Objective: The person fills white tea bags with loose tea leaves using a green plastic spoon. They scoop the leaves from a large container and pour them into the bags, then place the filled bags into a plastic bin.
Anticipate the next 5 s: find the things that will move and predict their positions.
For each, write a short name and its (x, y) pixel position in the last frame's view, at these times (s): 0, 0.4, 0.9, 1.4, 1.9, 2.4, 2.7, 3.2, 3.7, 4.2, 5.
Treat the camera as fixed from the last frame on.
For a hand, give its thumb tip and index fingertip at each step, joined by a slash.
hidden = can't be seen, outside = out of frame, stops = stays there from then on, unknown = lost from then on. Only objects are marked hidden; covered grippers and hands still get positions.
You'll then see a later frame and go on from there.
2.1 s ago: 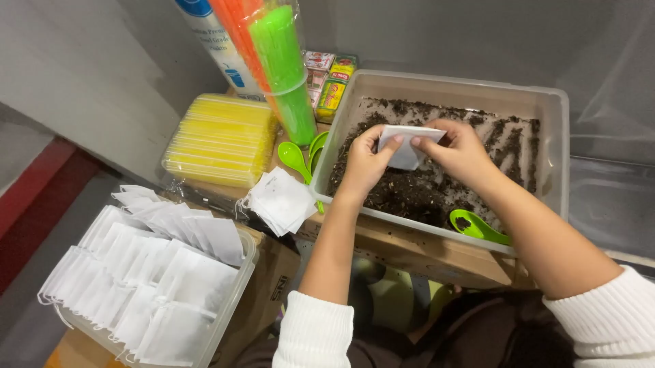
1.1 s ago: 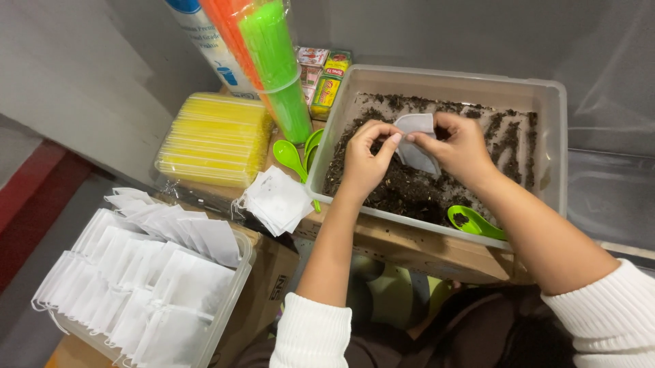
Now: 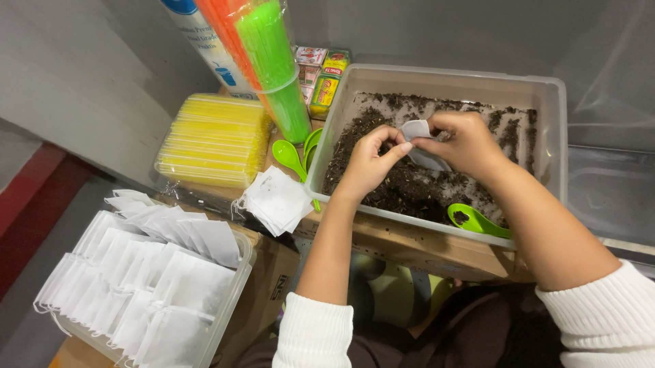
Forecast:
white drawstring tea bag: (421, 144) (423, 151) (406, 145) (406, 138) (412, 121) (415, 129) (415, 129) (411, 122) (381, 119) (389, 116) (400, 107)
left hand: (410, 145)/(407, 144) (409, 148)/(409, 149) (398, 136)/(398, 137) (408, 141)/(399, 136) (408, 145)/(397, 129) (402, 139)/(394, 119) (405, 140)/(385, 110) (404, 139)/(383, 117) (411, 141)/(389, 114) (406, 142)/(385, 119) (403, 135)/(400, 147)
right hand: (414, 145)/(423, 137) (409, 146)/(417, 140) (423, 142)/(414, 132) (426, 118)/(418, 123) (409, 147)/(410, 123) (404, 146)/(405, 128) (403, 144)/(405, 130) (404, 144)/(410, 128) (402, 155)/(395, 133) (406, 139)/(415, 125) (406, 130)/(414, 129)

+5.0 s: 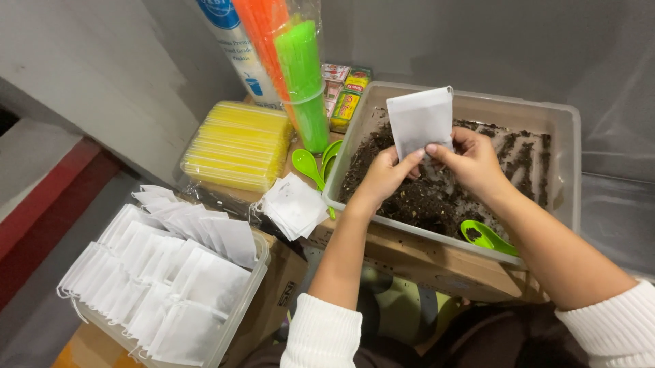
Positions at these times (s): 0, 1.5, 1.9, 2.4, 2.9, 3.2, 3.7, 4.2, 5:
white drawstring tea bag: (421, 124) (409, 130) (420, 128) (277, 212) (241, 234) (246, 235) (239, 240) (248, 236) (245, 244)
left hand: (422, 150)/(418, 162) (403, 137)/(402, 134) (406, 146)/(393, 129) (173, 299)/(164, 291) (169, 301)/(168, 288) (164, 306)/(166, 293) (173, 306)/(173, 293) (202, 299)/(191, 289) (217, 293)/(202, 283)
right hand: (425, 145)/(432, 145) (428, 151)/(435, 130) (418, 162)/(417, 153) (282, 238)/(293, 235) (242, 251)/(254, 245) (245, 261)/(255, 258) (245, 249)/(252, 240) (228, 294)/(235, 274) (302, 224)/(306, 222)

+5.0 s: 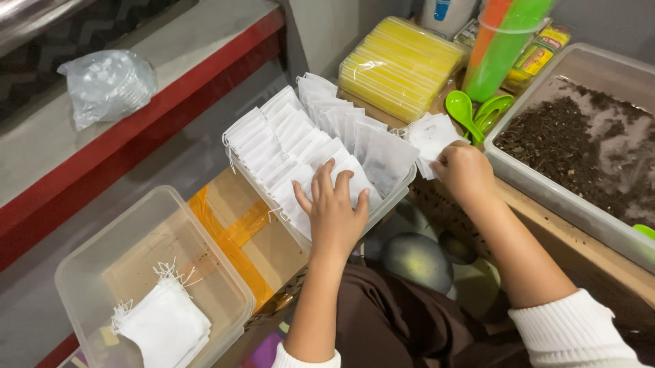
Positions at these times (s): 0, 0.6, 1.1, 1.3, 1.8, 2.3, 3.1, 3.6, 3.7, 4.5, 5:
white drawstring tea bag: (433, 141) (435, 149) (548, 144) (631, 146) (632, 142) (640, 142) (630, 148) (631, 151) (628, 153) (625, 135) (621, 124)
green plastic spoon: (646, 231) (646, 231) (646, 231) (646, 231) (646, 231) (646, 231) (646, 231) (646, 231) (646, 231) (646, 231) outside
left hand: (366, 191)/(352, 178) (444, 173)/(425, 151) (558, 132)/(549, 138) (654, 140)/(640, 140) (620, 129)/(630, 118) (639, 121)/(628, 121) (618, 174)/outside (616, 161)/outside (612, 161)/outside (637, 149)/(652, 104) (631, 138)/(645, 89)
right hand: (438, 166)/(442, 164) (455, 155)/(457, 158) (608, 159)/(610, 140) outside outside outside (650, 156)/(640, 160) (642, 160)/(644, 155) (652, 158)/(645, 156) outside outside

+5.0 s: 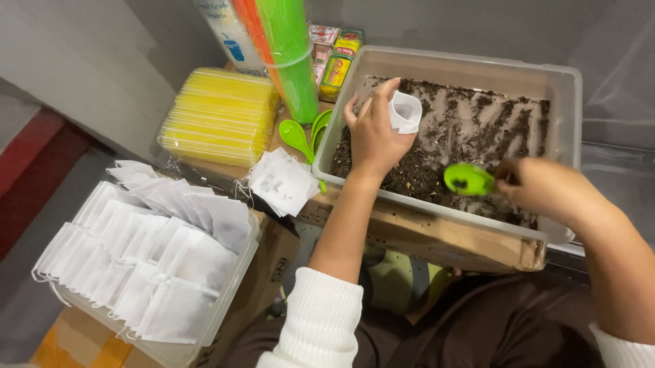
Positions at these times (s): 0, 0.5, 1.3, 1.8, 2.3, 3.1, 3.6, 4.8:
white drawstring tea bag: (404, 113) (408, 115) (409, 115) (411, 118) (413, 123) (410, 124) (402, 114) (364, 126)
green plastic spoon: (477, 181) (449, 176) (464, 156) (467, 151) (470, 109) (442, 112) (431, 100) (412, 138)
left hand: (416, 124)/(398, 84) (418, 129)/(401, 85) (419, 130)/(402, 85) (421, 136)/(406, 87) (423, 139)/(413, 92) (420, 135)/(406, 103) (411, 122)/(387, 78) (376, 134)/(348, 99)
right hand: (502, 190)/(497, 190) (467, 176)/(457, 172) (498, 113)/(477, 140) (508, 107)/(484, 134) (520, 64)/(493, 93) (453, 110)/(444, 111) (445, 121)/(439, 111) (424, 122)/(420, 127)

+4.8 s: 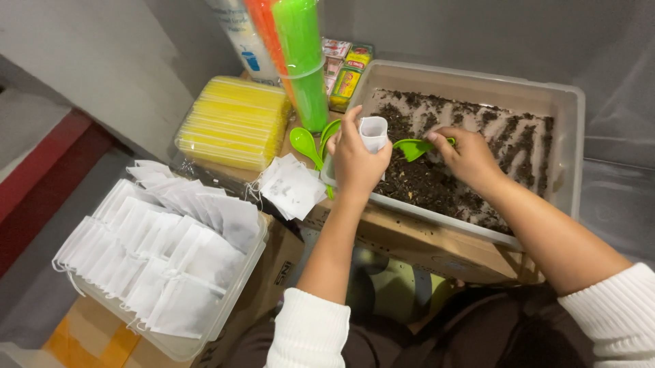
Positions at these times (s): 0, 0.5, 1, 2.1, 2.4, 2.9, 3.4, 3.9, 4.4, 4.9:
white drawstring tea bag: (374, 135) (370, 133) (372, 133) (379, 139) (380, 143) (379, 145) (365, 140) (360, 139) (370, 149) (368, 143)
green plastic spoon: (420, 148) (427, 140) (429, 140) (414, 114) (406, 120) (400, 123) (386, 122) (392, 111) (404, 117) (404, 129)
left hand: (385, 144)/(360, 109) (381, 144)/(356, 111) (380, 144)/(357, 111) (388, 147)/(366, 109) (387, 149)/(368, 110) (389, 148)/(367, 107) (378, 141)/(351, 110) (375, 142)/(346, 112) (378, 158)/(357, 119) (379, 156)/(348, 117)
right hand: (431, 133)/(427, 138) (464, 111)/(443, 131) (469, 109)/(446, 128) (454, 72)/(430, 100) (440, 87)/(420, 107) (420, 112)/(410, 113) (403, 144)/(395, 135) (409, 139)/(404, 127) (414, 113)/(413, 110) (414, 126)/(412, 126)

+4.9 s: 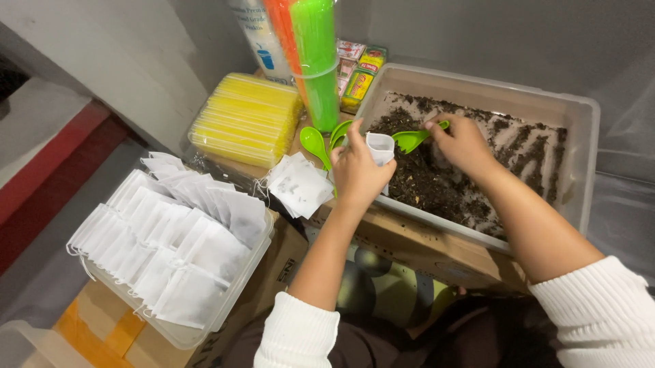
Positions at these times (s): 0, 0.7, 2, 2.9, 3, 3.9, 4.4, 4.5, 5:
white drawstring tea bag: (380, 149) (372, 142) (373, 152) (374, 142) (372, 142) (364, 142) (366, 142) (365, 142) (374, 141)
green plastic spoon: (416, 137) (422, 129) (385, 132) (434, 117) (434, 117) (429, 136) (431, 131) (430, 131) (430, 120)
left hand: (389, 163)/(361, 122) (381, 151)/(355, 115) (382, 153)/(354, 114) (383, 157)/(359, 117) (381, 157)/(357, 118) (376, 147)/(349, 117) (375, 148)/(350, 116) (376, 148)/(350, 116) (386, 156)/(361, 113)
right hand: (426, 134)/(424, 134) (452, 108)/(440, 116) (405, 148)/(398, 141) (455, 102)/(449, 103) (455, 100)/(447, 101) (442, 117)/(441, 124) (462, 101)/(445, 113) (463, 101)/(445, 113) (476, 91)/(450, 103)

